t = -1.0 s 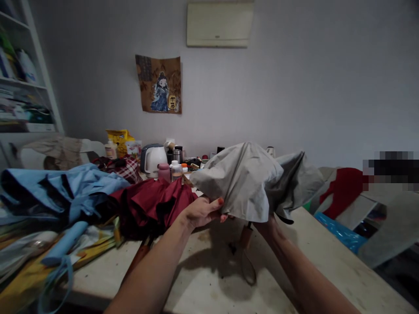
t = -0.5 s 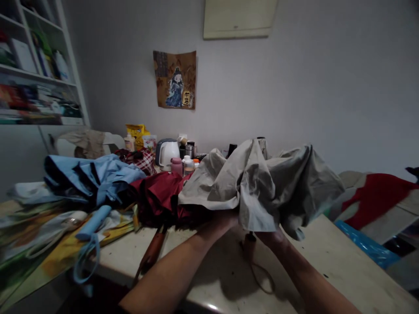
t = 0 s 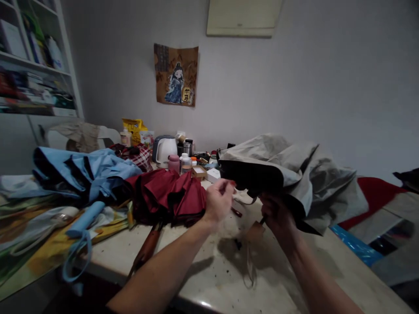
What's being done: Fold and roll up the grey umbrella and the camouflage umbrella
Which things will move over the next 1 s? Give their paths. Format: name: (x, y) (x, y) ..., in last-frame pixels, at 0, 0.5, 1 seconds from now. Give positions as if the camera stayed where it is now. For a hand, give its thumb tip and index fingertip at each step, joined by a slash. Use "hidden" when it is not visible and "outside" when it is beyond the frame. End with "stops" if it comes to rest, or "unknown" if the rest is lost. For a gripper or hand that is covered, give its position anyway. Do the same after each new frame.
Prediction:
grey umbrella: (291, 179) (283, 180) (283, 186)
left hand: (234, 185)/(235, 189) (227, 177)/(223, 175) (256, 211)/(258, 203)

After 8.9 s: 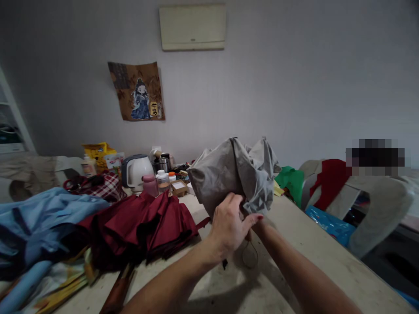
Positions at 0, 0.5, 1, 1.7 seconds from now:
grey umbrella: (234, 176) (237, 177) (240, 177) (246, 184)
left hand: (252, 211)/(246, 204) (275, 224)/(265, 199) (246, 191)/(246, 198) (232, 188)/(236, 177)

